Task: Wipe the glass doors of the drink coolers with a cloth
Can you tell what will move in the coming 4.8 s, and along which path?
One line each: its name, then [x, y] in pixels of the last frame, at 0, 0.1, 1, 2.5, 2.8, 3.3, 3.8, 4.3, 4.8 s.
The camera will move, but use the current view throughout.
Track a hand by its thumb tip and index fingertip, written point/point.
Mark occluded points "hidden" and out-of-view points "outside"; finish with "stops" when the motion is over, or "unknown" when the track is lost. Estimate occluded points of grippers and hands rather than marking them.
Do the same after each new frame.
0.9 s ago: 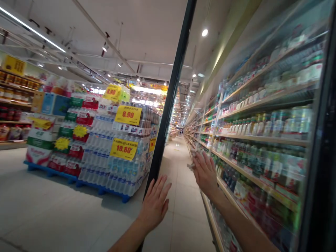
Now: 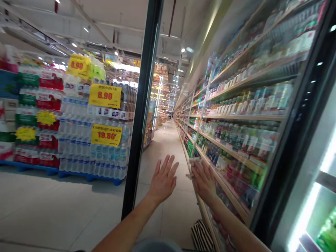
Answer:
small grayish-white cloth: [196, 168] [198, 170] [223, 159] [263, 161] [271, 154] [277, 130] [246, 111] [272, 112] [249, 109]
left hand: [176, 177]/[179, 164] [180, 173]/[183, 161] [183, 169]/[184, 156] [185, 169]/[186, 155] [185, 170]/[186, 156] [185, 129]/[184, 116] [185, 128]/[185, 114] stops
right hand: [197, 172]/[191, 163] [197, 174]/[193, 164] [216, 172]/[220, 162] [259, 170]/[267, 160] [265, 158]/[271, 149] [272, 136]/[276, 127] [249, 117]/[249, 107] [260, 115]/[263, 104] [242, 119]/[247, 107]

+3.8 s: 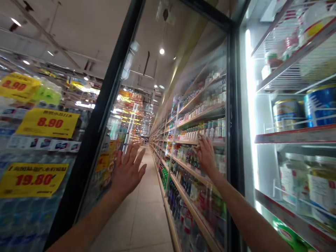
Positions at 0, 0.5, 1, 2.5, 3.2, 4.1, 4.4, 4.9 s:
small grayish-white cloth: [200, 142] [216, 143] [200, 141] [165, 132] [164, 131] [153, 159] [146, 162] [168, 161]
left hand: [146, 163]/[146, 148] [146, 163]/[146, 148] [144, 163]/[145, 148] [125, 154]/[124, 139] [122, 162]/[123, 145] [123, 165]/[123, 148] stops
right hand: [202, 147]/[202, 138] [209, 145]/[210, 137] [197, 150]/[198, 139] [164, 141]/[164, 131] [159, 144]/[159, 133] [154, 162]/[148, 153] [149, 169]/[142, 160] [168, 172]/[163, 162]

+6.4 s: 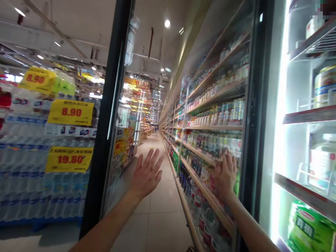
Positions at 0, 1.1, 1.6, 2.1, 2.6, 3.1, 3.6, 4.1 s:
small grayish-white cloth: [223, 158] [220, 156] [213, 155] [197, 159] [223, 150] [206, 155] [201, 161] [218, 159]
right hand: [218, 165]/[224, 153] [212, 164]/[216, 153] [211, 162]/[214, 151] [200, 167]/[196, 157] [215, 157]/[219, 147] [207, 163]/[206, 151] [201, 169]/[200, 158] [210, 169]/[216, 159]

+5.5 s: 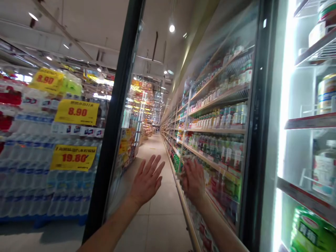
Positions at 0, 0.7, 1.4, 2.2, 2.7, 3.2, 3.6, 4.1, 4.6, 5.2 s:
small grayish-white cloth: [187, 167] [185, 187] [189, 184] [153, 116] [135, 129] [149, 98] [168, 106] [191, 113] [213, 120] [214, 128]
left hand: [161, 176]/[164, 163] [158, 189]/[161, 174] [156, 197]/[159, 181] [124, 199]/[131, 181] [126, 166]/[132, 147] [135, 129]/[137, 114] [155, 131]/[157, 118] [166, 129]/[165, 116] stops
right hand: [186, 176]/[184, 164] [188, 194]/[185, 182] [189, 196]/[189, 183] [150, 135]/[144, 123] [140, 133]/[130, 124] [151, 108]/[146, 97] [171, 113]/[167, 104] [194, 120]/[192, 112] [210, 127]/[210, 119] [212, 136]/[213, 127]

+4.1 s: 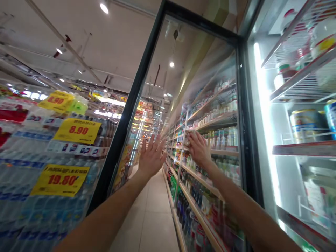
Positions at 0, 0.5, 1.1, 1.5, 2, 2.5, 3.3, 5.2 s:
small grayish-white cloth: [190, 138] [209, 145] [211, 152] [204, 152] [195, 159] [211, 149] [182, 151] [172, 217]
left hand: [166, 153]/[166, 141] [165, 153]/[166, 141] [165, 153]/[166, 140] [166, 154]/[166, 140] [166, 154]/[165, 141] [166, 156]/[163, 140] [189, 170]/[187, 155] [157, 224]/[169, 211]
right hand: [192, 145]/[190, 136] [207, 152]/[206, 143] [209, 161]/[210, 151] [202, 159]/[202, 149] [197, 167]/[193, 156] [204, 158]/[208, 148] [181, 170]/[188, 156] [194, 177]/[198, 168]

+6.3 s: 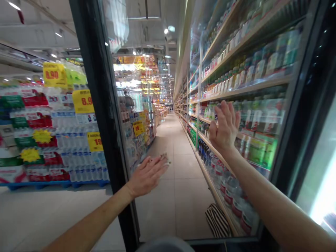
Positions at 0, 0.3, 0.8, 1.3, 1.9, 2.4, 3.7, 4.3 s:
small grayish-white cloth: [162, 162] [163, 150] [177, 145] [178, 141] [158, 120] [180, 143] [154, 124] [142, 112]
left hand: [156, 165]/[164, 153] [160, 167]/[167, 155] [171, 162]/[180, 151] [172, 161]/[181, 151] [164, 147]/[170, 132] [169, 149]/[182, 139] [155, 142]/[158, 126] [156, 135]/[155, 116]

